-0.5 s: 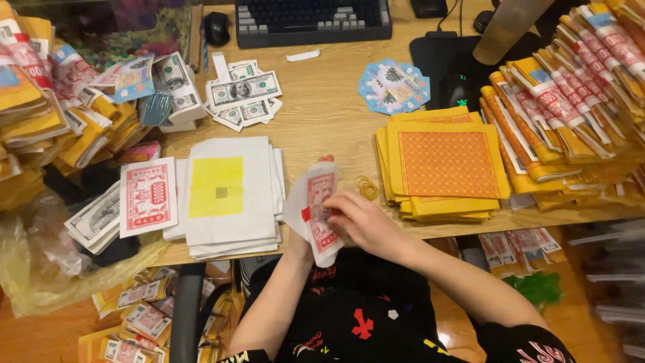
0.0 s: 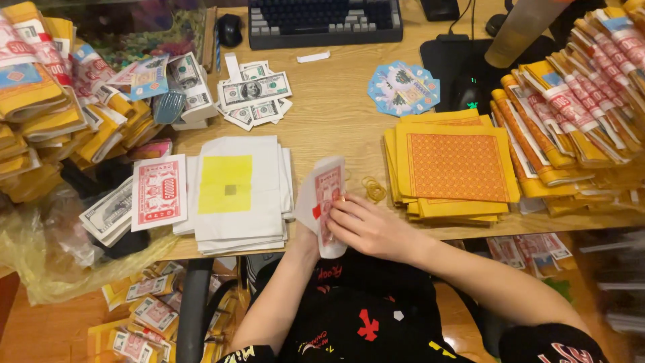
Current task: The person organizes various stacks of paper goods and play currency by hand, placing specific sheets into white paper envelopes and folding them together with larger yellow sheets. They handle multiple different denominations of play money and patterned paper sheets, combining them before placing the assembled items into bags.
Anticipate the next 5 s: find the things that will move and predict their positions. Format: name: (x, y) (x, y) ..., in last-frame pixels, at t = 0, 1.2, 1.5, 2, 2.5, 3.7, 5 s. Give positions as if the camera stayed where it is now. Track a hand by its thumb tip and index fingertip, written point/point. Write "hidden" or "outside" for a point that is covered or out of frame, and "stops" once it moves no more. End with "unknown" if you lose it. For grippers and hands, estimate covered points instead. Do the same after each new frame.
stack of red-and-white joss banknotes: (324, 206) (324, 190) (321, 197) (316, 193) (321, 195) (353, 166) (390, 163)
small red lighter: hidden hidden hidden hidden hidden (353, 172) (441, 171)
left hand: (316, 189)/(338, 185) (286, 163)/(325, 157) (293, 170)/(329, 166) (285, 161)/(329, 153) (277, 162)/(331, 151) (342, 183)/(339, 173) (327, 171)/(328, 162)
right hand: (335, 231)/(326, 224) (333, 205)/(327, 198) (329, 207)/(325, 207) (324, 205)/(323, 196) (327, 209)/(322, 202) (355, 180)/(360, 160) (394, 168)/(398, 155)

